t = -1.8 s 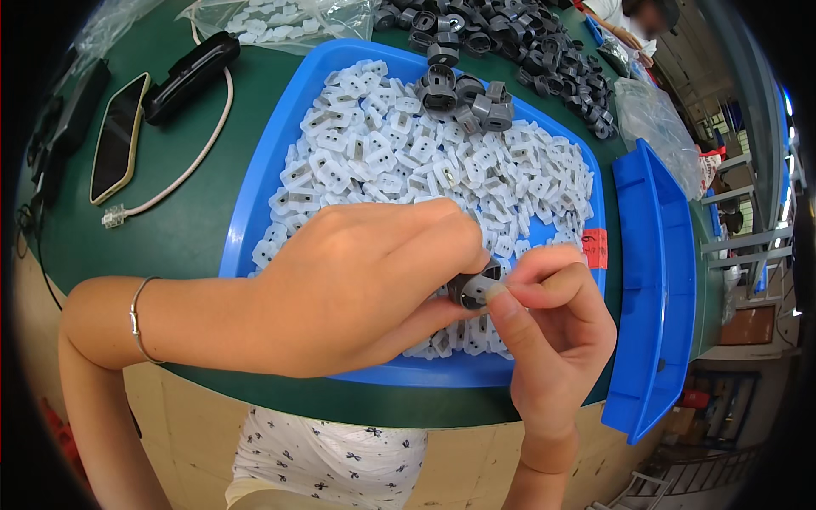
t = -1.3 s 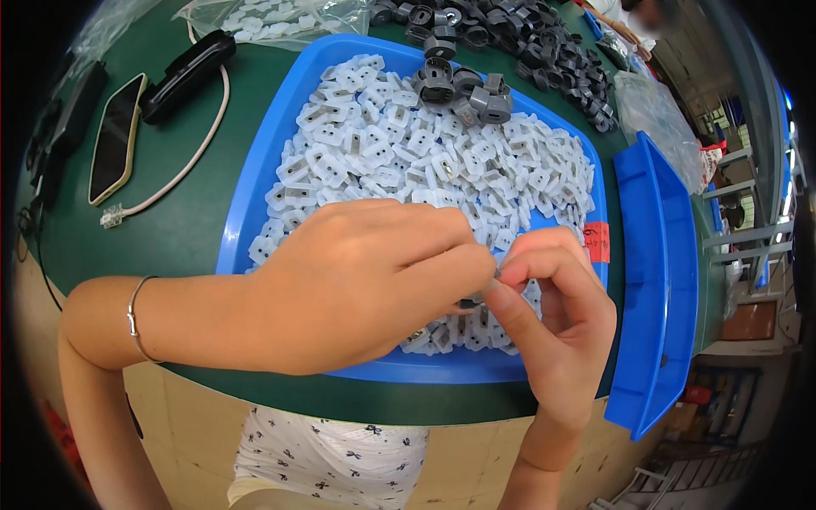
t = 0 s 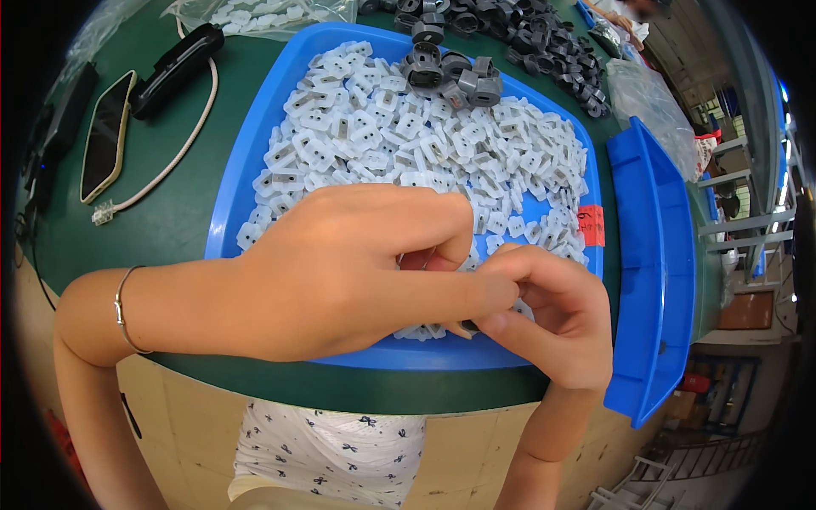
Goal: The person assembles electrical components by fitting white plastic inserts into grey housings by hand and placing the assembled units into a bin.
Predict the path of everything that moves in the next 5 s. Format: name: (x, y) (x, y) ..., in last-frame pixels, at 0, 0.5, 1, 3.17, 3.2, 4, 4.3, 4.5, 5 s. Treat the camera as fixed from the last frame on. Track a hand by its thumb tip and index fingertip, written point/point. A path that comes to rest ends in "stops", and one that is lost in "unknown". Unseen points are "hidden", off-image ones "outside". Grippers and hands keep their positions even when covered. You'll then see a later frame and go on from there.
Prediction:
grey plastic housing: (469, 324) (458, 321) (480, 283) hidden hidden hidden hidden hidden hidden
grey plastic housing: hidden hidden hidden hidden hidden (383, 53) (380, 25) (363, 52) (494, 225)
grey plastic housing: hidden hidden hidden hidden hidden hidden (409, 25) (414, 119) (414, 119)
left hand: (432, 301)/(499, 300) (429, 297)/(491, 299) (427, 275)/(494, 254) (401, 91)/(421, 50) (401, 88)/(418, 49) (384, 64)/(388, 44) (391, 1)/(384, 1) (395, 61)/(376, 59) (516, 192)/(510, 221)
right hand: (484, 310)/(476, 283) (466, 308)/(457, 289) (495, 300)/(484, 233) (660, 211)/(664, 187) (659, 210)/(663, 186) (647, 206)/(652, 180) (627, 199)/(630, 179) (576, 200)/(572, 187) (526, 201)/(537, 196)

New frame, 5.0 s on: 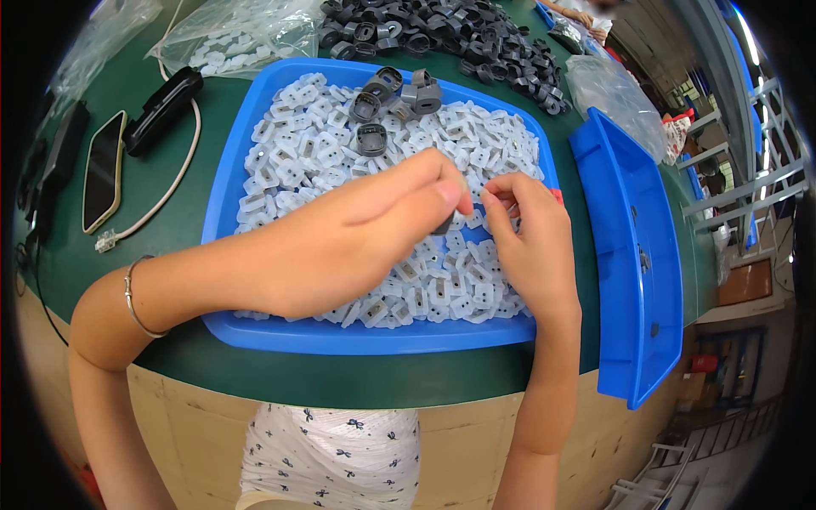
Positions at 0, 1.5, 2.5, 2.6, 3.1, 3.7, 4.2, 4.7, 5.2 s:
grey plastic housing: (442, 222) (430, 255) (440, 272) (439, 271) (447, 245) (440, 302) (449, 286) (454, 277) (449, 272)
white plastic insert: hidden (439, 252) hidden hidden hidden hidden hidden hidden (448, 269)
left hand: (452, 189)/(461, 218) (414, 276)/(429, 233) (425, 264)/(457, 271) (428, 272)/(461, 272) (424, 261)/(465, 244) (403, 297)/(456, 268) (411, 283)/(461, 255) (415, 279)/(462, 248) (428, 287)/(459, 236)
right hand: (486, 203)/(496, 196) (443, 247)/(456, 245) (449, 282)/(451, 259) (449, 277)/(447, 255) (449, 264)/(449, 244) (441, 292)/(434, 262) (453, 281)/(445, 252) (453, 286)/(444, 238) (460, 278)/(441, 231)

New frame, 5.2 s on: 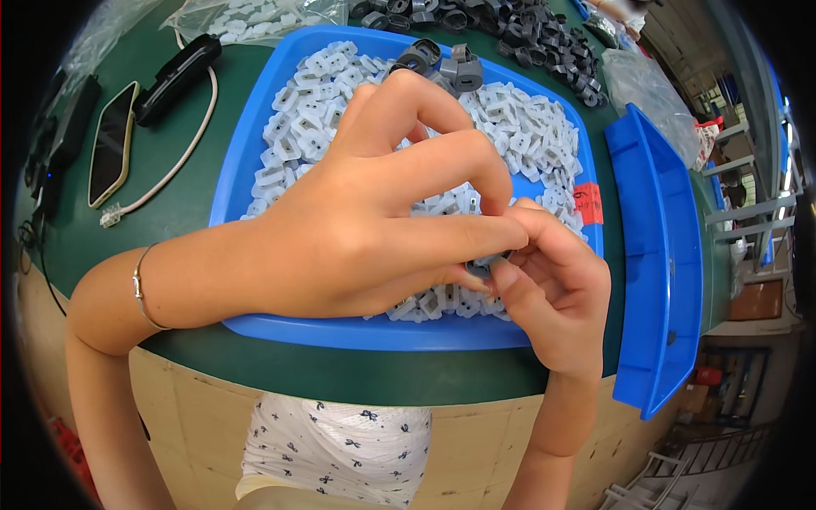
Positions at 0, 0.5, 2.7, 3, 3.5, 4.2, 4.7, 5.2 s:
grey plastic housing: hidden hidden (468, 216) (465, 231) (472, 243) (477, 278) (473, 292) (476, 293)
white plastic insert: hidden hidden (534, 217) (487, 223) (480, 238) hidden hidden hidden
left hand: (461, 280)/(500, 227) (460, 263)/(515, 221) (455, 254)/(500, 176) (447, 261)/(497, 190) (448, 261)/(499, 204) (451, 297)/(532, 249) (447, 290)/(520, 256) (452, 275)/(522, 277)
right hand: (495, 272)/(479, 219) (495, 257)/(484, 205) (542, 215)/(548, 188) (497, 232)/(515, 214) (481, 244)/(503, 242) (488, 268)/(493, 234) (489, 272)/(485, 243) (460, 281)/(460, 249)

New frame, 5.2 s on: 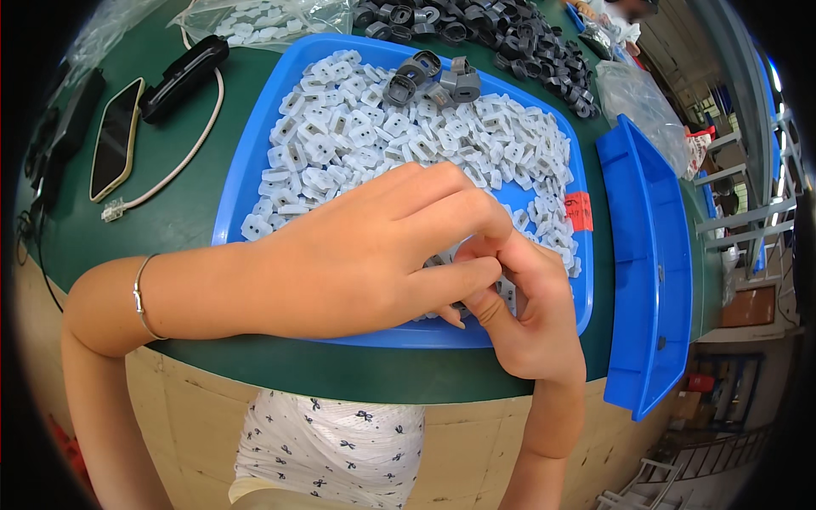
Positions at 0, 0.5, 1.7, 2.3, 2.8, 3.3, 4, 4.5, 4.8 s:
grey plastic housing: (473, 291) (476, 293) (471, 271) (678, 253) hidden hidden hidden hidden hidden
grey plastic housing: (399, 91) (399, 91) (399, 91) (395, 95) (393, 99) (424, 98) (483, 242) (472, 237) (468, 242)
white plastic insert: hidden hidden hidden hidden hidden hidden (532, 232) (502, 242) (487, 241)
left hand: (449, 276)/(516, 277) (450, 285)/(519, 271) (452, 287)/(514, 244) (402, 104)/(417, 75) (388, 115)/(395, 98) (442, 134)/(439, 76) (455, 270)/(498, 212) (444, 263)/(489, 207) (436, 263)/(484, 212)
right hand: (457, 282)/(457, 252) (479, 297)/(474, 252) (480, 277)/(476, 229) (684, 256)/(673, 246) (682, 231)/(671, 217) (521, 230)/(531, 212) (536, 250)/(552, 215) (505, 249)/(526, 215) (494, 251)/(521, 201)

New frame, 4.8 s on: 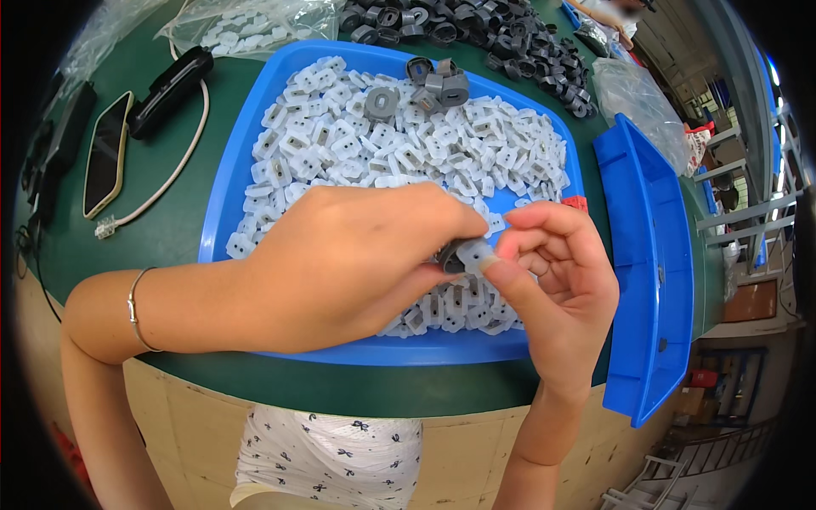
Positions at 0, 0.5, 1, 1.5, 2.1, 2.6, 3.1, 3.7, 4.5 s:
grey plastic housing: (455, 256) (454, 264) (452, 267) (468, 296) (477, 305) (471, 256) (468, 279) (470, 289) (485, 300)
white plastic insert: (476, 255) (468, 258) (464, 264) (469, 291) (471, 272) (473, 255) (471, 276) (471, 285) hidden
left hand: (424, 277)/(472, 225) (413, 276)/(463, 241) (414, 276)/(460, 241) (431, 295)/(492, 266) (424, 297)/(495, 280) (446, 283)/(504, 238) (440, 294)/(490, 250) (435, 298)/(490, 262) (441, 308)/(492, 270)
right hand: (482, 265)/(511, 212) (477, 257)/(511, 195) (469, 266)/(511, 178) (479, 285)/(474, 260) (468, 303)/(465, 263) (483, 276)/(480, 221) (481, 285)/(481, 228) (478, 297)/(480, 230) (475, 292)/(483, 238)

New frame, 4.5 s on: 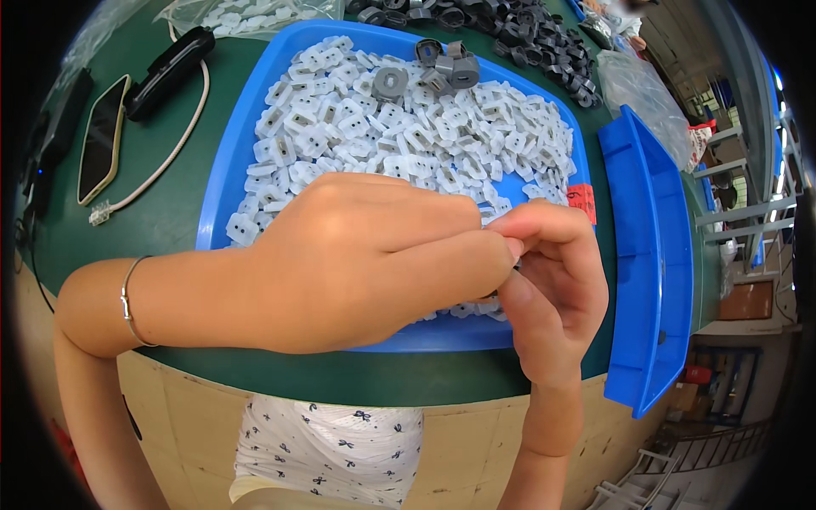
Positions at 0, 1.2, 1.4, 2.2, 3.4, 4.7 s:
grey plastic housing: (500, 283) (488, 273) (480, 258) hidden hidden hidden
grey plastic housing: (390, 83) (390, 83) (390, 83) (388, 82) (489, 209) (471, 248)
white plastic insert: hidden hidden hidden hidden (556, 224) (477, 248)
left hand: (451, 292)/(507, 253) (456, 282)/(501, 248) (446, 279)/(499, 233) (391, 105)/(395, 74) (477, 256)/(505, 205) (442, 264)/(484, 221)
right hand: (488, 276)/(500, 219) (480, 275)/(490, 217) (478, 273)/(490, 205) (628, 179)/(627, 156) (566, 224)/(560, 201) (489, 248)/(508, 238)

